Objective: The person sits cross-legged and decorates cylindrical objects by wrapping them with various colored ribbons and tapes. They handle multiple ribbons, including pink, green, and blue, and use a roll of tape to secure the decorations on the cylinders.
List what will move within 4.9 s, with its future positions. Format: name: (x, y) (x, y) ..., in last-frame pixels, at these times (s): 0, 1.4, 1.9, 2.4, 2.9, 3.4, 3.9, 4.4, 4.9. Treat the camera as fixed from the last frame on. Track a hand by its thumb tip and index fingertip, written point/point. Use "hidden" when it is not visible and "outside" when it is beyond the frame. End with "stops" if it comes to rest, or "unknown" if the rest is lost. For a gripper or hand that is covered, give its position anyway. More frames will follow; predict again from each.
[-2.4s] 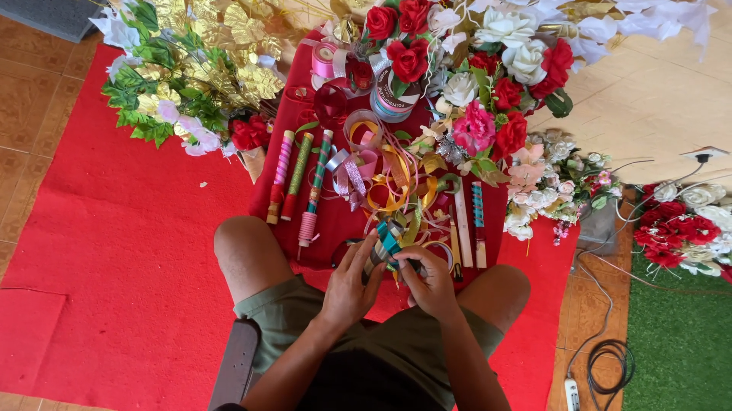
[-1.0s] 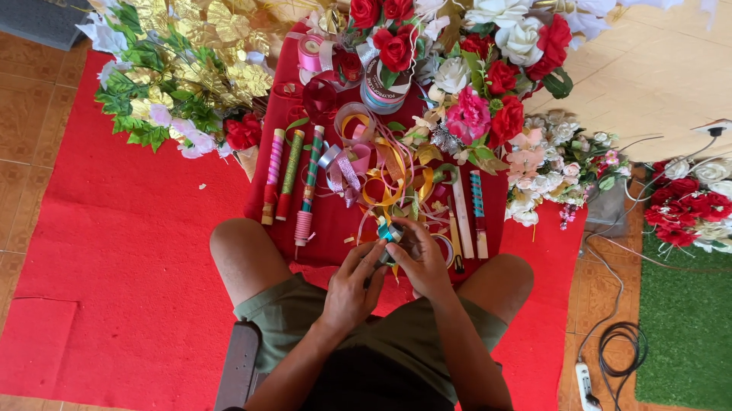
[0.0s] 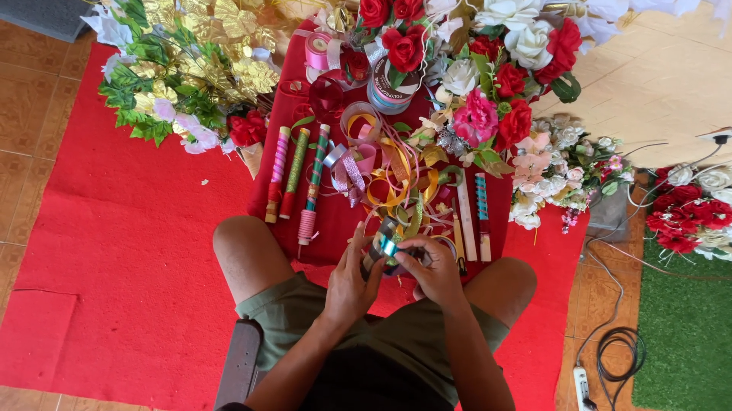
gray tube with gold spiral ribbon: (369, 261) (376, 276) (369, 281) (368, 281) (369, 281) (369, 286) (375, 282) (377, 282) (384, 303)
shiny teal ribbon: (390, 248) (398, 241) (392, 247) (387, 248) (388, 244) (391, 246) (393, 245) (393, 243) (418, 262)
left hand: (384, 260)/(362, 223) (396, 269)/(401, 242) (387, 271)/(387, 239) (385, 271)/(382, 239) (388, 271)/(388, 242) (390, 274)/(390, 244) (390, 271)/(395, 246) (391, 272)/(398, 246) (387, 275)/(381, 238)
right hand: (396, 256)/(398, 246) (400, 249)/(403, 221) (396, 263)/(399, 229) (390, 255)/(401, 220) (389, 251)/(389, 222) (396, 254)/(392, 226) (398, 250)/(393, 218) (399, 249)/(395, 221) (426, 262)/(413, 235)

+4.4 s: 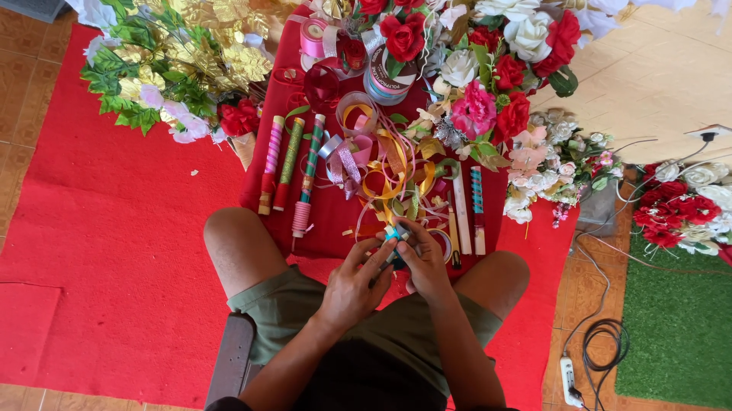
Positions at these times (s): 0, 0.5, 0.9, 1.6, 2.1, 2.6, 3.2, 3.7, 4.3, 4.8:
gray tube with gold spiral ribbon: (375, 276) (381, 298) (369, 296) (371, 278) (357, 242) (361, 235) (359, 242) (367, 240) stops
shiny teal ribbon: (391, 237) (416, 257) (404, 256) (394, 263) (387, 273) (391, 310) (385, 310) (390, 307) stops
left hand: (389, 267)/(397, 241) (385, 270)/(379, 233) (389, 258)/(387, 239) (395, 264)/(397, 265) (415, 237)/(414, 216) (451, 247)/(446, 214) (450, 260)/(448, 224) (456, 255)/(451, 223) stops
right hand: (397, 244)/(393, 215) (424, 256)/(411, 230) (410, 252)/(399, 226) (398, 261)/(393, 235) (442, 241)/(449, 210) (462, 244)/(479, 213) (461, 241)/(471, 211) (465, 239)/(475, 212) (466, 237)/(473, 209) (458, 242)/(470, 205)

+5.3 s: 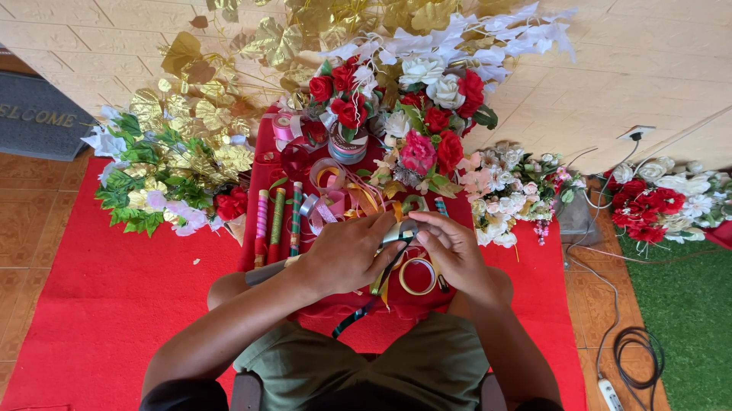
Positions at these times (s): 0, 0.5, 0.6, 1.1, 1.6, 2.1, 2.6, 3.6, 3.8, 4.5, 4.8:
gray tube with gold spiral ribbon: (333, 253) (329, 250) (329, 249) (327, 251) (326, 252) (327, 251) (324, 259) (316, 254) (316, 250) (350, 266) (374, 279)
shiny teal ribbon: (373, 299) (361, 312) (361, 310) (359, 313) (358, 314) (362, 309) (362, 309) (359, 309) (365, 291) (382, 291) (398, 269)
left hand: (398, 246)/(397, 225) (397, 245)/(395, 223) (398, 246)/(394, 224) (401, 248)/(391, 230) (400, 247)/(390, 232) (400, 247)/(389, 230) (398, 249)/(385, 233) (388, 238)/(372, 230) (388, 234)/(371, 222) (385, 252)/(379, 227) (396, 253)/(390, 230)
right hand: (420, 237)/(411, 215) (420, 242)/(410, 220) (420, 244)/(412, 221) (411, 246)/(412, 225) (410, 247)/(411, 225) (412, 244)/(414, 224) (411, 247)/(414, 229) (404, 229)/(407, 216) (399, 240)/(408, 214) (421, 241)/(433, 230) (415, 237)/(419, 230)

